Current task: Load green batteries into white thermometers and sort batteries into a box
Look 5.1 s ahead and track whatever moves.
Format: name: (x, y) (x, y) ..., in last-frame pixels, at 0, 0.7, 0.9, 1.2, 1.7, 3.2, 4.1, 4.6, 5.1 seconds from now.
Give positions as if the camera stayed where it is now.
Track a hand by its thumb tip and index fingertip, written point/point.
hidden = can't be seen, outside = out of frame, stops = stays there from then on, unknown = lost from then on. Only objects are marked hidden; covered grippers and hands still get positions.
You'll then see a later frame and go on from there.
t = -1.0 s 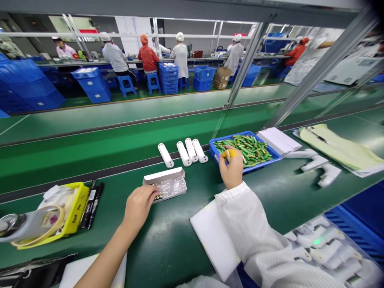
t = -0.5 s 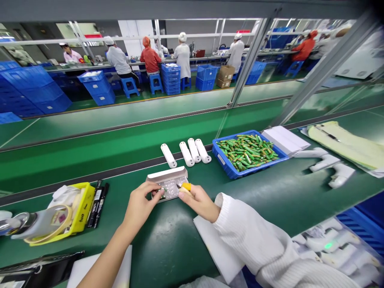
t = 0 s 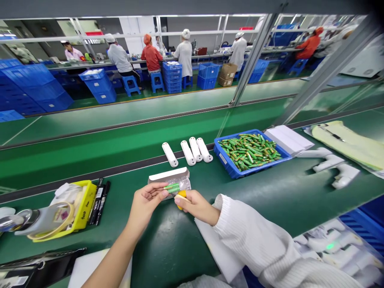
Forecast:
small yellow cutter: (182, 198) (197, 176) (188, 183) (200, 172) (245, 148) (192, 186) (239, 144) (241, 154) (183, 189)
pair of green batteries: (172, 188) (176, 204) (179, 198) (188, 185) hidden hidden hidden hidden hidden
left hand: (170, 190)/(168, 184) (173, 206)/(174, 201) (176, 201)/(180, 196) (160, 185)/(158, 180) (162, 193)/(165, 190) (175, 201)/(174, 195) (158, 192)/(161, 188) (160, 196)/(163, 191) (155, 185)/(157, 184)
right hand: (174, 198)/(182, 208) (190, 176)/(193, 185) (179, 191)/(182, 194) (189, 177)/(190, 177) (238, 150)/(240, 142) (188, 180)/(192, 191) (234, 147)/(233, 142) (227, 153)/(227, 148) (176, 197)/(172, 192)

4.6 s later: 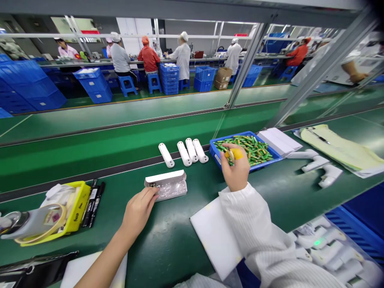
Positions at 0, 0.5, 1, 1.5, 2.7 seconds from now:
small yellow cutter: (235, 154) (179, 189) (177, 188) (176, 189) (171, 187)
left hand: (156, 196)/(159, 191) (151, 185)/(153, 185) (150, 186)/(149, 186) (150, 187)/(152, 185) (149, 180)/(148, 176)
right hand: (222, 154)/(222, 149) (172, 197)/(168, 192) (172, 197)/(171, 193) (171, 198)/(170, 194) (166, 197)/(160, 184)

